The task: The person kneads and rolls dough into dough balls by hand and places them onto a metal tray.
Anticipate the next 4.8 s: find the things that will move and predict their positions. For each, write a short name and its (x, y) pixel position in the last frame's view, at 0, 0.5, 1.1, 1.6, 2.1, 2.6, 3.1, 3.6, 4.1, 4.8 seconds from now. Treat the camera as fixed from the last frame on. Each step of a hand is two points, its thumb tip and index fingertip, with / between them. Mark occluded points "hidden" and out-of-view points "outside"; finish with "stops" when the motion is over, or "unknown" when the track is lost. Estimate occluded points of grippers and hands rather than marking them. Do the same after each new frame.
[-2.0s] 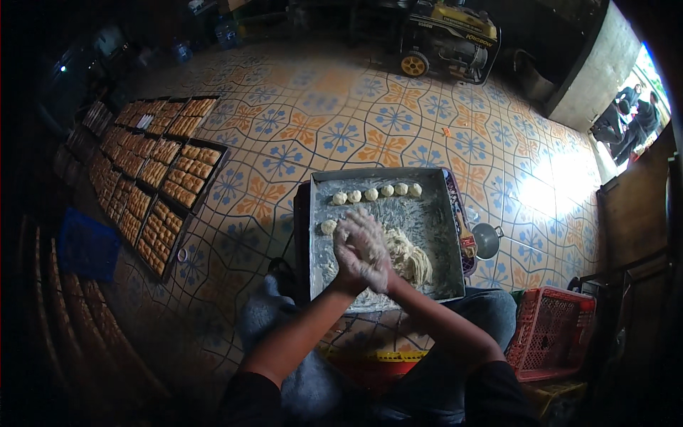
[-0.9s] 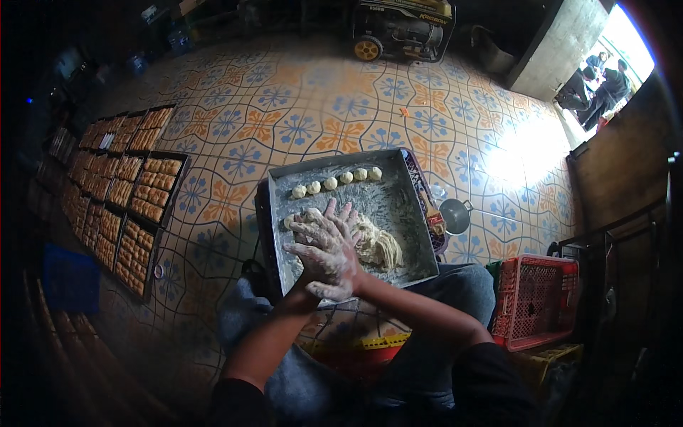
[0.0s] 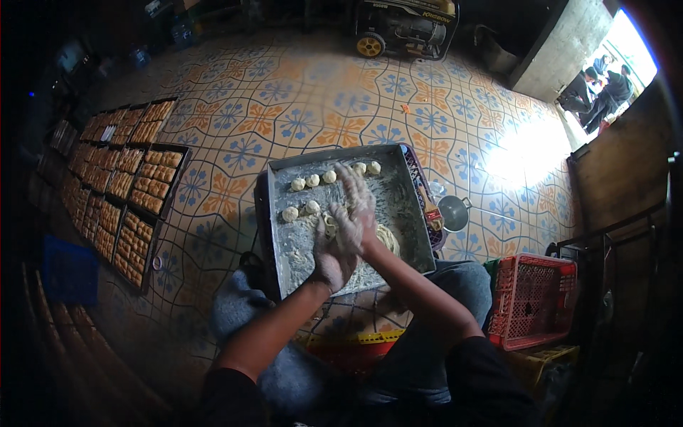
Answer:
small piece of pale dough: (335, 227) hidden hidden (321, 234) (322, 229) (321, 213) (326, 222) (321, 230) (311, 233) (290, 224)
left hand: (319, 217)/(358, 208) (319, 226)/(352, 211) (292, 217)/(323, 188) (278, 218)/(318, 184) (282, 217)/(328, 190) (267, 202)/(313, 178) (281, 193)/(323, 174) (269, 197)/(338, 186) (253, 200)/(335, 192) (235, 215)/(286, 185)
right hand: (322, 218)/(332, 176) (311, 259)/(304, 214) (316, 254)/(326, 192) (307, 247)/(319, 189) (310, 248)/(322, 201) (384, 189)/(370, 165) (336, 225)/(328, 208) (337, 230)/(321, 193) (338, 233)/(320, 212) (316, 266)/(312, 246)

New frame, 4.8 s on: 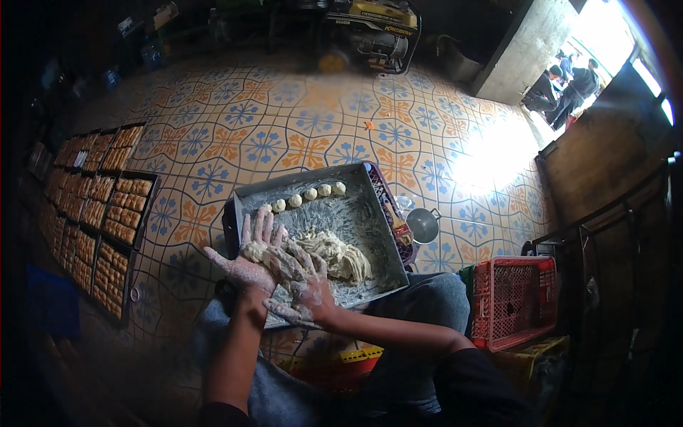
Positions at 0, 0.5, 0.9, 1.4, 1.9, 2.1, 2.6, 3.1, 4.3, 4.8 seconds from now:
small piece of pale dough: (257, 253) (246, 251) (262, 246) (288, 255) hidden hidden hidden hidden (326, 247) (332, 243)
left hand: (203, 248)/(250, 214) (202, 249)/(223, 218) (214, 235)/(253, 206) (248, 238)/(294, 214) (263, 243)/(319, 236) (263, 243)/(323, 227) (262, 243)/(318, 229) (261, 237)/(317, 221) (282, 243)/(323, 230) (331, 243)/(329, 225)
right hand: (287, 293)/(281, 273) (263, 340)/(250, 314) (382, 200)/(404, 172) (283, 250)/(288, 219) (299, 277)/(289, 258) (292, 267)/(293, 253) (299, 278)/(286, 257) (290, 271)/(288, 230) (326, 207)/(345, 184) (355, 197)/(337, 187)

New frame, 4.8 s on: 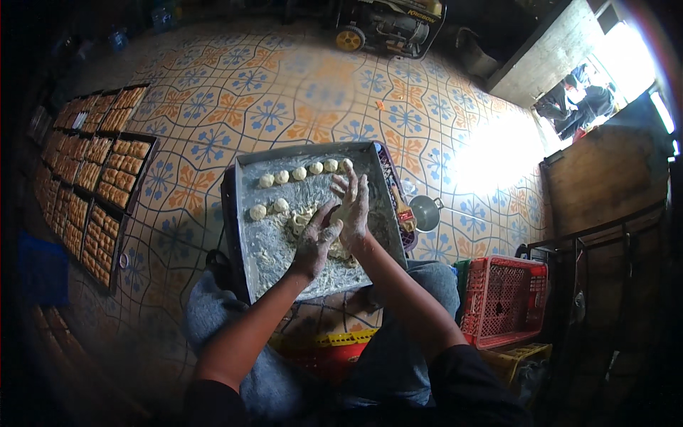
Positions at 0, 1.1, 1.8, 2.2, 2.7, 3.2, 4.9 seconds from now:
small piece of pale dough: (335, 222) (328, 238) (319, 223) (322, 228) (327, 216) hidden (317, 215)
left hand: (336, 222)/(334, 203) (333, 240)/(334, 216) (325, 226)/(324, 205) (327, 232)/(330, 218) (329, 221)/(329, 202) (324, 229)/(328, 213) (312, 212)/(320, 197)
right hand: (365, 176)/(345, 164) (344, 187)/(344, 169) (317, 216)/(341, 169) (311, 242)/(325, 190) (365, 180)/(355, 166) (316, 209)/(323, 165) (359, 186)/(321, 181)

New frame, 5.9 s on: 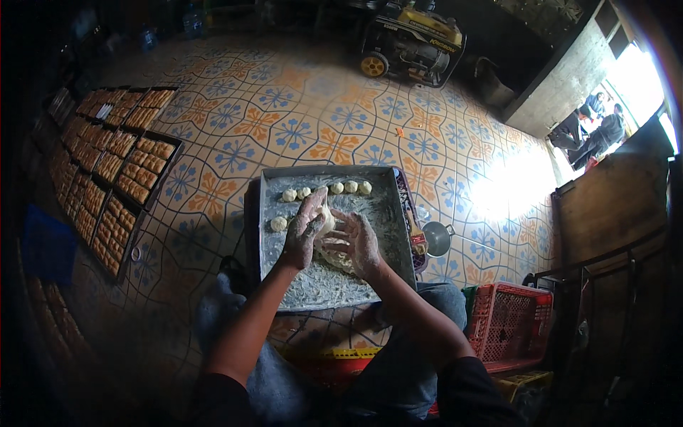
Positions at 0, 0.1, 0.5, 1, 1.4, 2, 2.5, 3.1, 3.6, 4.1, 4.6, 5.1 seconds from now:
small piece of pale dough: (324, 221) (325, 218) (332, 232) (344, 231) (331, 225) (330, 220) (323, 241) hidden hidden hidden hidden hidden
left hand: (322, 215)/(324, 192) (322, 214)/(323, 191) (318, 213)/(345, 218) (327, 226)/(352, 211) (319, 213)/(334, 197) (329, 214)/(338, 204) (291, 207)/(334, 209) (307, 220)/(343, 208) (294, 213)/(349, 206) (300, 219)/(355, 222) (298, 221)/(352, 215) (294, 221)/(353, 222)
right hand: (353, 213)/(332, 213) (349, 218)/(335, 211) (340, 248)/(333, 210) (386, 201)/(354, 189) (363, 203)/(348, 203) (360, 212)/(359, 208) (343, 258)/(337, 216) (347, 204)/(344, 189) (302, 233)/(315, 203) (328, 242)/(323, 222) (329, 228)/(337, 212) (331, 257)/(326, 231)

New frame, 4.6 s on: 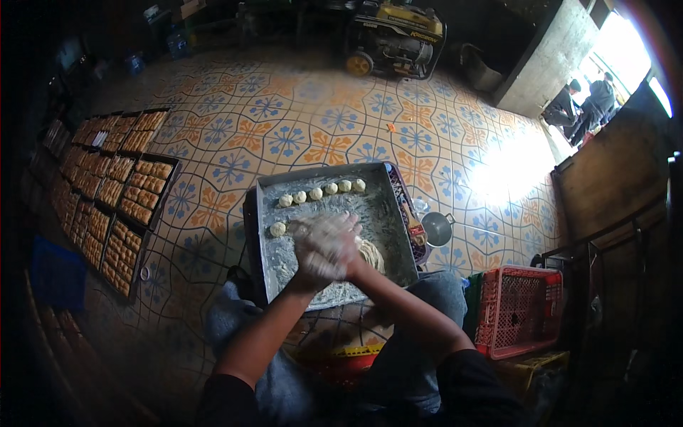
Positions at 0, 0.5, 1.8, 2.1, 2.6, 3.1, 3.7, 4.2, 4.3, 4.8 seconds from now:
small piece of pale dough: hidden hidden hidden (347, 239) hidden hidden (335, 248) (310, 231) (319, 232) (324, 227)
left hand: (295, 223)/(347, 213) (292, 223)/(348, 219) (298, 229)/(331, 208) (333, 230)/(348, 227) (344, 235)/(351, 222) (333, 222)/(342, 228) (353, 241)/(330, 195) (306, 219)/(305, 197) (317, 222)/(316, 202) (317, 222)/(313, 192)
right hand: (327, 227)/(333, 211) (329, 254)/(322, 229) (296, 249)/(295, 214) (342, 206)/(343, 177) (352, 210)/(359, 167) (389, 187)/(382, 161) (380, 208)/(341, 193) (377, 200)/(346, 186) (361, 209)/(336, 194) (362, 204)/(338, 192)

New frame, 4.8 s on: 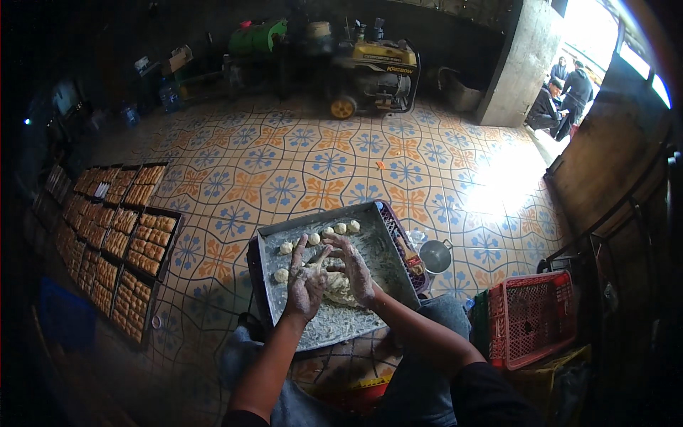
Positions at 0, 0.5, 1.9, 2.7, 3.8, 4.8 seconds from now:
small piece of pale dough: (316, 269) (317, 276) (332, 280) (312, 266) (309, 278) hidden
left hand: (309, 266)/(302, 238) (279, 264)/(306, 236) (280, 259)/(324, 241) (301, 252)/(307, 238) (271, 263)/(304, 235) (273, 267)/(325, 249)
right hand: (347, 244)/(326, 236) (335, 261)/(328, 242) (338, 261)/(332, 225) (345, 250)/(325, 253) (305, 277)/(296, 262) (308, 297)/(304, 279)

